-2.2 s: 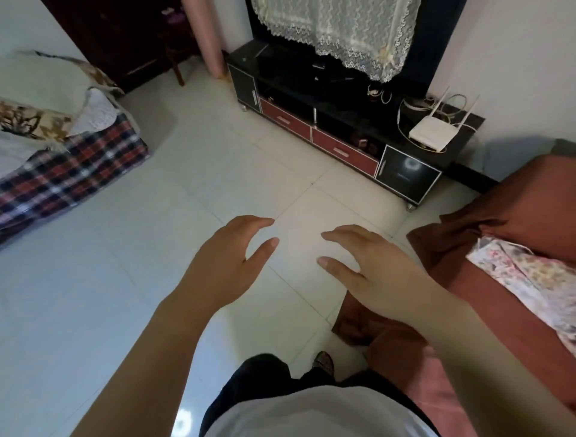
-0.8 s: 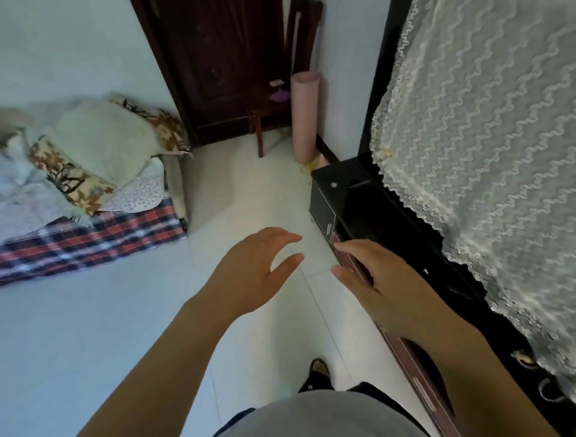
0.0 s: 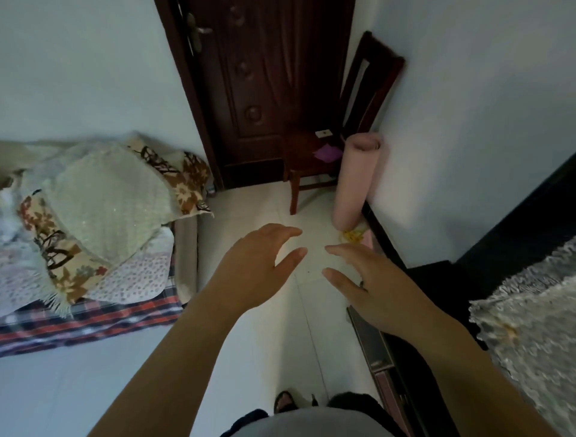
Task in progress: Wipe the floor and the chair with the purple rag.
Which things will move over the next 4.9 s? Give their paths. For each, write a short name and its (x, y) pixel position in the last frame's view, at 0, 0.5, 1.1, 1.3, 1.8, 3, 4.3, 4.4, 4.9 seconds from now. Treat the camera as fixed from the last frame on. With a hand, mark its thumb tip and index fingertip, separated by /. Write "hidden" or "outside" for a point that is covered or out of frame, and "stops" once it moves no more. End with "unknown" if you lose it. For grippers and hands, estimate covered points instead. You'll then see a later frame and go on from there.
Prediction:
purple rag: (328, 153) (328, 153) (328, 153) (328, 153) (328, 153) (327, 150) (316, 119) (315, 113) (298, 126)
left hand: (307, 248)/(305, 228) (296, 119)/(292, 118) (263, 71)/(263, 70) (267, 62)/(269, 64) (302, 58)/(307, 56) (326, 114)/(332, 116) (324, 78)/(334, 81) (324, 72)/(335, 76) (314, 78)/(325, 86)
right hand: (324, 270)/(320, 242) (310, 124)/(310, 119) (275, 74)/(276, 74) (277, 66)/(281, 68) (316, 64)/(321, 67) (326, 129)/(335, 133) (320, 92)/(328, 94) (319, 84)/(327, 86) (302, 91)/(306, 92)

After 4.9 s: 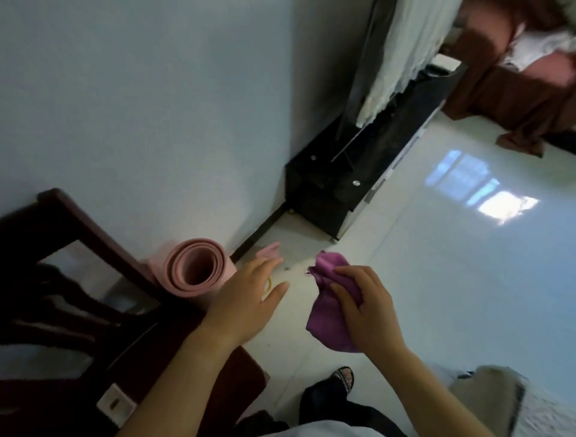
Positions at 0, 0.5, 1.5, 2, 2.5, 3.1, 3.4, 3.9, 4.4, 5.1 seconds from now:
purple rag: (332, 302) (482, 294) outside outside outside outside (573, 265) (510, 294) (494, 296) (504, 297)
left hand: (289, 278)/(286, 251) (488, 250)/(481, 225) outside outside outside outside outside (515, 277)/(518, 273) (498, 278)/(505, 271) (493, 272)/(501, 267)
right hand: (334, 285)/(332, 273) (521, 274)/(523, 263) outside outside outside outside outside (529, 287)/(529, 288) (497, 286)/(504, 285) (508, 286)/(510, 287)

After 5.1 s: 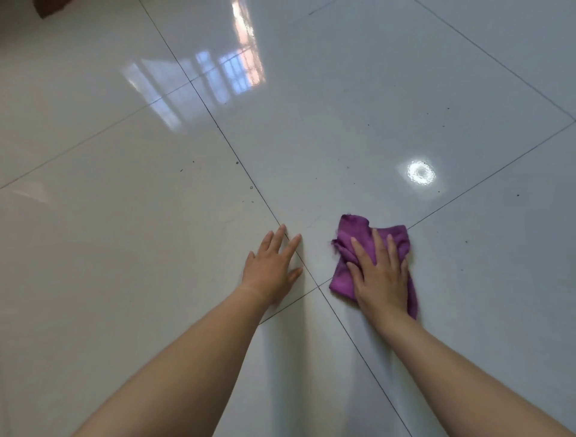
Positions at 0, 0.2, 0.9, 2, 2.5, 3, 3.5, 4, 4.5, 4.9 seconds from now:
purple rag: (367, 259) (349, 260) (354, 179) (343, 95) (347, 85) (338, 43) (331, 29) (318, 30) (388, 61) (414, 38)
left hand: (300, 265)/(296, 230) (285, 267)/(281, 234) (309, 173)/(306, 148) (313, 115)/(307, 96) (312, 117)/(306, 100) (293, 45)/(284, 30) (289, 40)/(280, 32) (286, 40)/(270, 36) (352, 37)/(345, 26) (360, 35)/(352, 17)
right hand: (349, 261)/(352, 243) (334, 267)/(332, 249) (344, 174)/(346, 166) (337, 90)/(338, 83) (337, 88)/(333, 79) (331, 40)/(330, 35) (324, 26)/(326, 22) (310, 27)/(312, 27) (381, 58)/(383, 55) (407, 36)/(414, 32)

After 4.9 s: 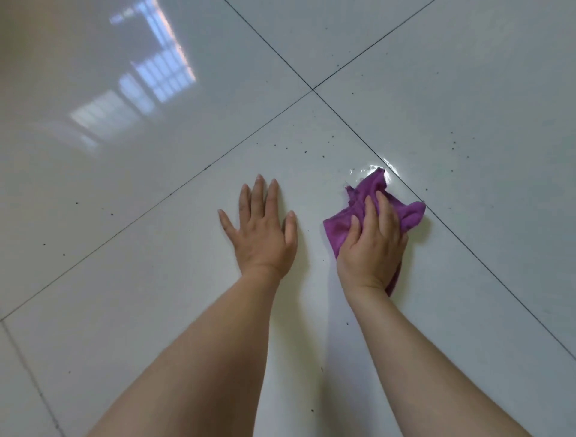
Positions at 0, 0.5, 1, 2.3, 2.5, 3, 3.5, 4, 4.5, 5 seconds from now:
purple rag: (369, 219) (363, 206) (361, 213) (347, 169) (355, 211) (337, 202) (322, 144) (296, 161) (270, 200) (271, 202)
left hand: (287, 212)/(271, 178) (288, 214)/(271, 179) (287, 211)/(271, 180) (280, 210)/(271, 180) (283, 209)/(272, 181) (277, 222)/(263, 184) (227, 237)/(203, 204) (222, 237)/(206, 205) (221, 236)/(203, 206) (184, 287)/(177, 243)
right hand: (358, 218)/(368, 202) (354, 207)/(359, 189) (342, 225)/(342, 205) (325, 177)/(329, 162) (341, 224)/(337, 207) (320, 216)/(321, 199) (301, 154)/(310, 134) (275, 178)/(280, 158) (263, 219)/(258, 199) (260, 218)/(261, 196)

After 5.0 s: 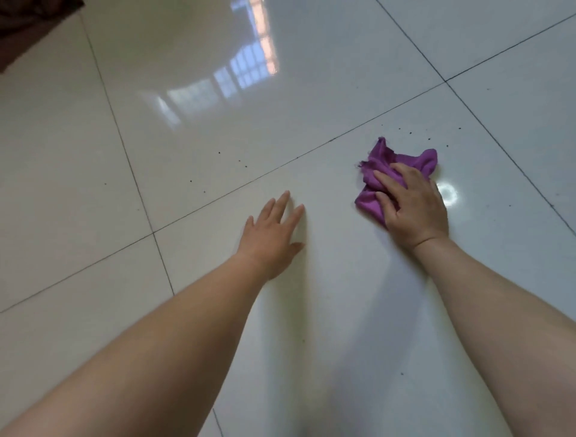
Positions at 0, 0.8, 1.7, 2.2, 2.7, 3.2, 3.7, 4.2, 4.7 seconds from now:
purple rag: (392, 178) (328, 301) (308, 301) (395, 371) (469, 422) outside (321, 344) (238, 270) (234, 218)
left hand: (301, 238)/(300, 199) (285, 253)/(269, 204) (229, 318)/(237, 276) (325, 345)/(345, 307) (408, 386)/(432, 348) (404, 387)/(427, 346) (271, 314)/(278, 272) (180, 264)/(165, 229) (180, 206)/(170, 179)
right hand: (381, 190)/(380, 173) (311, 312)/(323, 287) (285, 315)/(301, 292) (371, 382)/(384, 357) (445, 425)/(456, 400) outside/(460, 417) (301, 359)/(309, 332) (221, 286)/(230, 267) (217, 231)/(227, 212)

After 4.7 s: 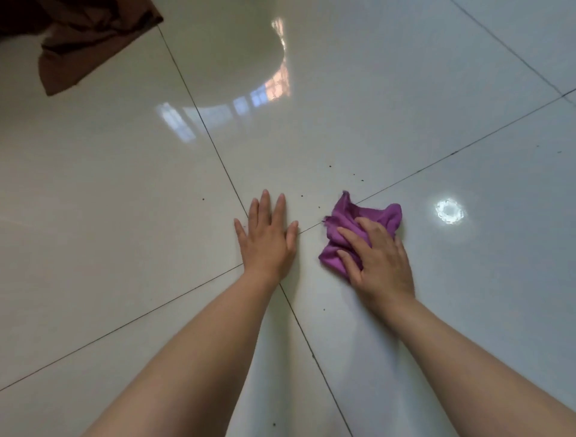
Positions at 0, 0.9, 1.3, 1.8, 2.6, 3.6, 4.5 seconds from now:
purple rag: (358, 234) (353, 246) (462, 277) (475, 323) (427, 327) hidden hidden
left hand: (291, 221)/(278, 192) (301, 237)/(284, 205) (361, 315)/(336, 272) (363, 318)/(337, 274) (384, 336)/(365, 285) unknown
right hand: (342, 248)/(344, 229) (342, 267)/(339, 245) (446, 300)/(438, 275) (461, 343)/(454, 316) (414, 354)/(403, 327) unknown

